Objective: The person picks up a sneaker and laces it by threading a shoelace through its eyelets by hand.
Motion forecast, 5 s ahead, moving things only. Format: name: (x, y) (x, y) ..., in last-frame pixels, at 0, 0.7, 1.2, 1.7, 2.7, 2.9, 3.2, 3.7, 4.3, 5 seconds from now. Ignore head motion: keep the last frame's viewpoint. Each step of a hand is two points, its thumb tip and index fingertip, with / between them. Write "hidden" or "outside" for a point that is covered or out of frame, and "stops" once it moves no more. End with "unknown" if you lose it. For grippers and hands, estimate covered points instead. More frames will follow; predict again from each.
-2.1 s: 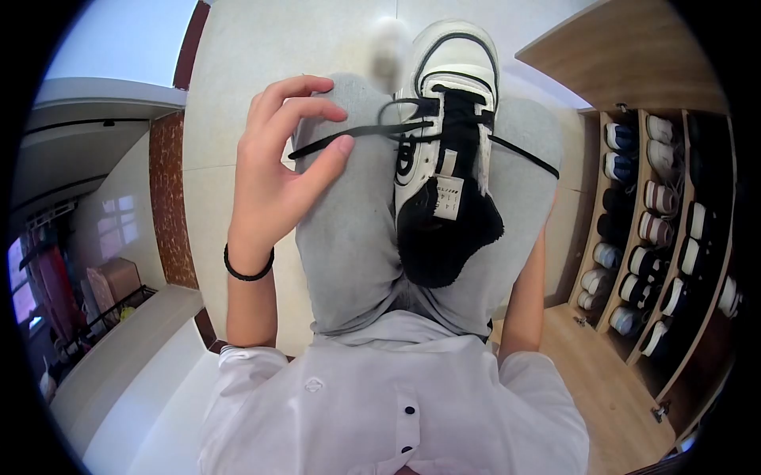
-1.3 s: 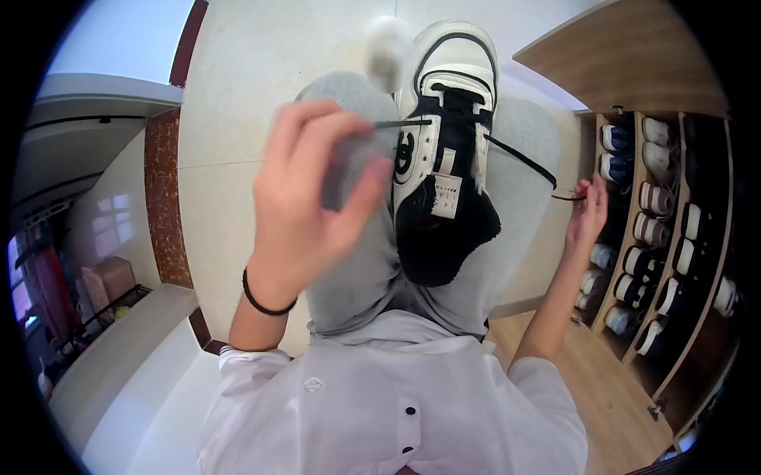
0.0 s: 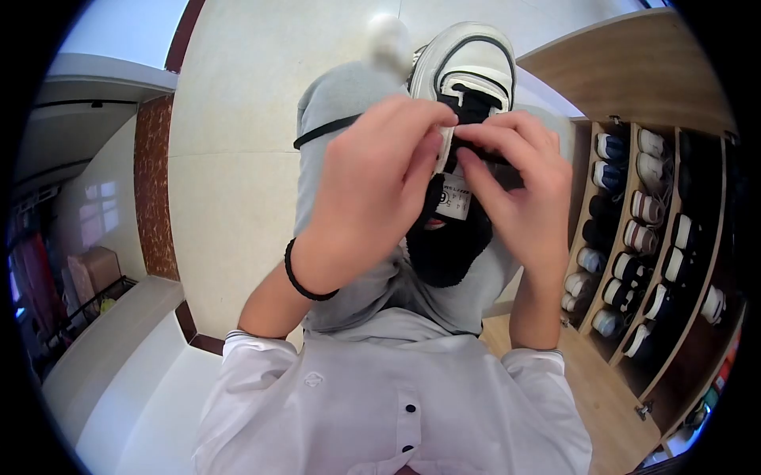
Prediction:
black and white sneaker: (459, 154) (460, 157) (460, 157) (460, 157) (460, 157) (460, 157) (461, 158) (477, 143) (487, 158) (493, 159)
black shoelace: (471, 113) (470, 124) (462, 122) (472, 126) (456, 120) (454, 120) (465, 123) (476, 120) stops
left hand: (427, 140)/(443, 120) (235, 161)/(233, 162) (260, 175)/(260, 172) (364, 115)/(385, 67) (130, 181)/(129, 145) (134, 167)/(135, 146) (197, 116)/(203, 117) (477, 172)/(482, 158) (476, 166)/(482, 157) (481, 164)/(493, 151)
right hand: (468, 158)/(470, 136) (536, 169)/(544, 154) (522, 145)/(526, 134) (524, 153)/(527, 144) (515, 172)/(514, 164) (503, 175)/(512, 161) (474, 207)/(507, 160) (508, 207)/(511, 169) (512, 208)/(516, 174) (524, 177)/(530, 153)

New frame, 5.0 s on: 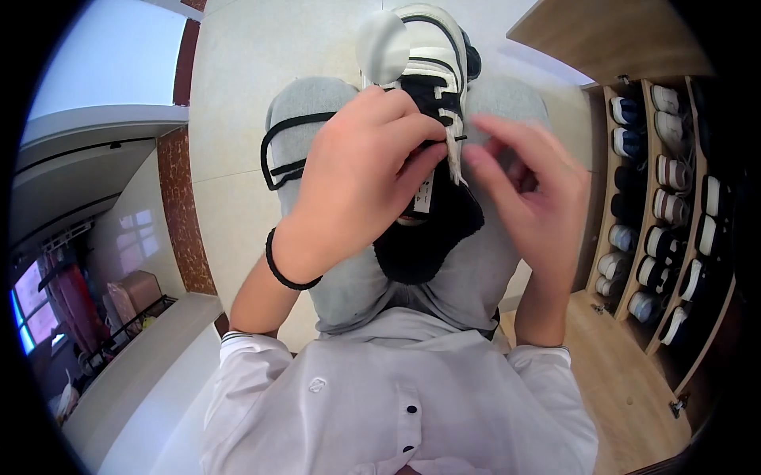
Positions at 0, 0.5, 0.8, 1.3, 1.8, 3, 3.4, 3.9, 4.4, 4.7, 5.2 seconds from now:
black and white sneaker: (435, 142) (416, 149) (416, 149) (421, 148) (417, 151) (417, 139) (414, 140) (405, 142) stops
black shoelace: (426, 102) (420, 119) (424, 115) (431, 104) (426, 102) (430, 104) (434, 104) (423, 102) (424, 100) (422, 101) (418, 97)
left hand: (426, 151)/(431, 134) (354, 163)/(364, 116) (352, 166)/(363, 130) (405, 227)/(424, 191) (394, 227)/(419, 199) (386, 228)/(400, 204) (383, 235)/(392, 204) (361, 200)/(360, 160) (343, 189)/(358, 150) (354, 188)/(361, 165) (348, 176)/(353, 147)
right hand: (476, 155)/(478, 127) (588, 129)/(570, 124) (601, 136)/(592, 132) (544, 155)/(539, 156) (590, 148)/(588, 131) (443, 164)/(435, 147) (443, 157)/(434, 132) (406, 155)/(402, 136) (407, 150)/(405, 129) (402, 150)/(405, 138) (385, 154)/(387, 148)

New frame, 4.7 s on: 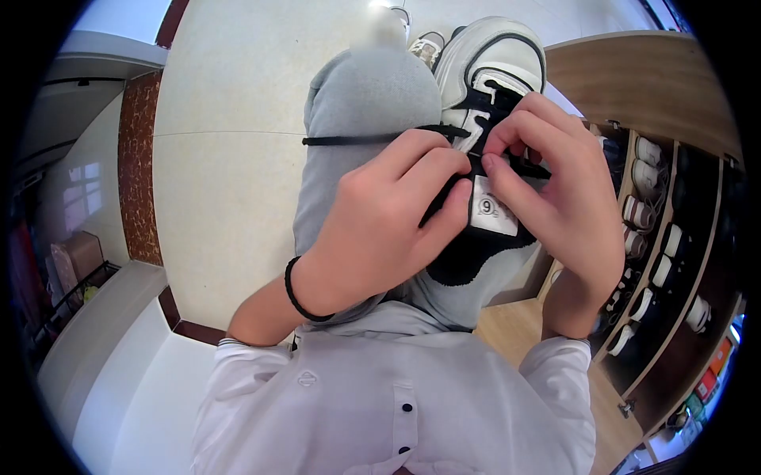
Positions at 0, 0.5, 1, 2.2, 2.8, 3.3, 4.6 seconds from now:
black shoelace: (498, 114) (500, 110) (504, 125) (503, 128) (501, 127) (477, 117) (510, 128)
left hand: (439, 185)/(463, 165) (436, 171)/(451, 143) (384, 152)/(384, 142) (403, 120)/(442, 93) (118, 119)/(147, 150) (157, 137)/(172, 120) (456, 166)/(507, 159)
right hand: (501, 163)/(510, 153) (481, 161)/(487, 155) (561, 159)/(558, 154) (552, 178)/(549, 167) (533, 209)/(540, 188) (490, 241)/(504, 200) (505, 243)/(532, 205)

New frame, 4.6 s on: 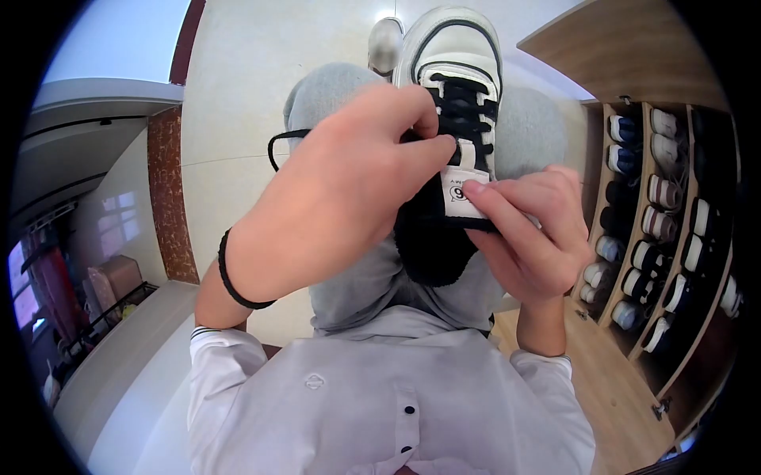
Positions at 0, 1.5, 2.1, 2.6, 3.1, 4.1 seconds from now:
black and white sneaker: (455, 147) (454, 136) (454, 136) (457, 139) (467, 140) (468, 138)
left hand: (397, 162)/(445, 145) (421, 226)/(477, 153) (424, 192)/(459, 148) (477, 159)/(487, 140) (463, 180)/(478, 169) (462, 179)/(480, 165)
right hand: (472, 234)/(477, 188) (494, 172)/(500, 154) (496, 166)/(504, 158) (507, 195)/(511, 166) (510, 191)/(500, 177) (506, 177)/(502, 160)

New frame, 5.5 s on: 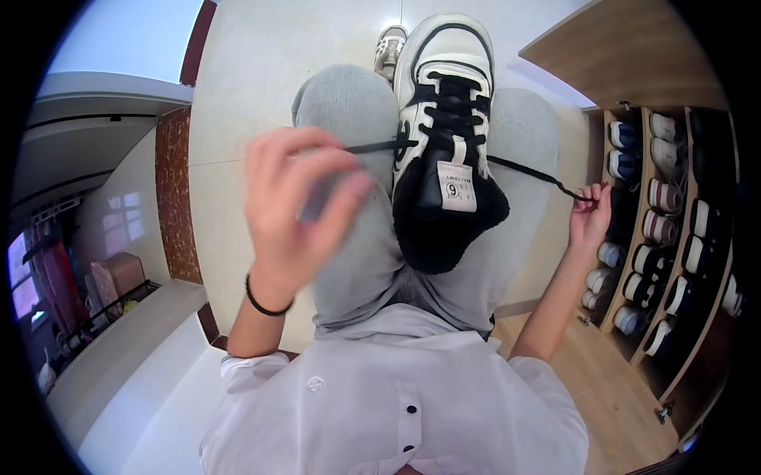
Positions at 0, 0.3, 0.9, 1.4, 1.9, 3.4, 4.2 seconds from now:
black and white sneaker: (448, 146) (448, 148) (440, 152) (433, 149) (425, 145) (406, 133) (409, 121)
black shoelace: (454, 115) (458, 113) (460, 114) (462, 114) (465, 114) (495, 121) (434, 105)
left hand: (358, 183)/(350, 164) (428, 215)/(453, 195) (412, 228)/(447, 210) (390, 186)/(392, 166) (383, 193)/(389, 177) (363, 239)/(352, 221) (219, 205)/(228, 203)
right hand: (607, 186)/(602, 179) (615, 176)/(617, 160) (564, 178)/(574, 155) (453, 185)/(455, 170) (419, 189)/(426, 180) (506, 223)/(500, 192) (464, 200)/(437, 159)

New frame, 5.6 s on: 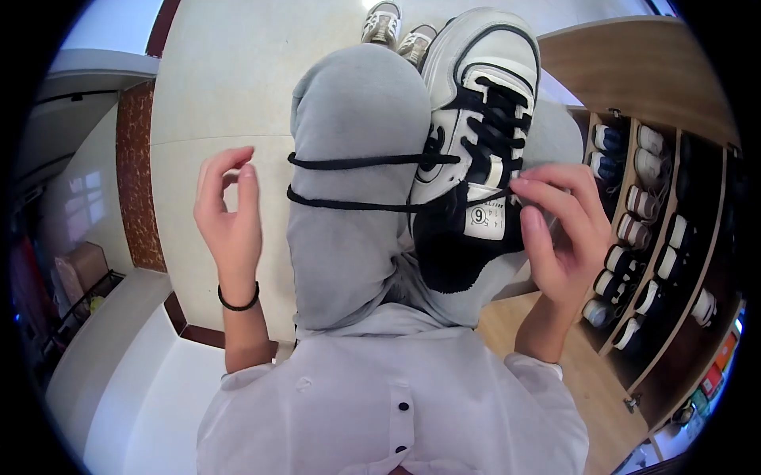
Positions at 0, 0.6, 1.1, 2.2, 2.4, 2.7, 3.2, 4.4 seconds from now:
black and white sneaker: (478, 154) (482, 160) (478, 166) (486, 155) (488, 154) (488, 151) (489, 162) (474, 173)
black shoelace: (495, 128) (496, 132) (497, 137) (497, 131) (496, 128) (496, 128) (489, 126) (487, 143)
left hand: (252, 168)/(253, 152) (370, 179)/(371, 164) (75, 215)/(106, 246) (499, 233)/(519, 227) (501, 227)/(518, 223) (504, 231)/(522, 226) (502, 248)/(537, 231) (325, 221)/(326, 206)
right hand: (522, 212)/(522, 185) (531, 210)/(526, 186) (522, 209)/(517, 181) (523, 241)/(524, 215) (518, 242)/(522, 215) (524, 235)/(526, 211) (518, 227)/(518, 214) (592, 220)/(585, 210)

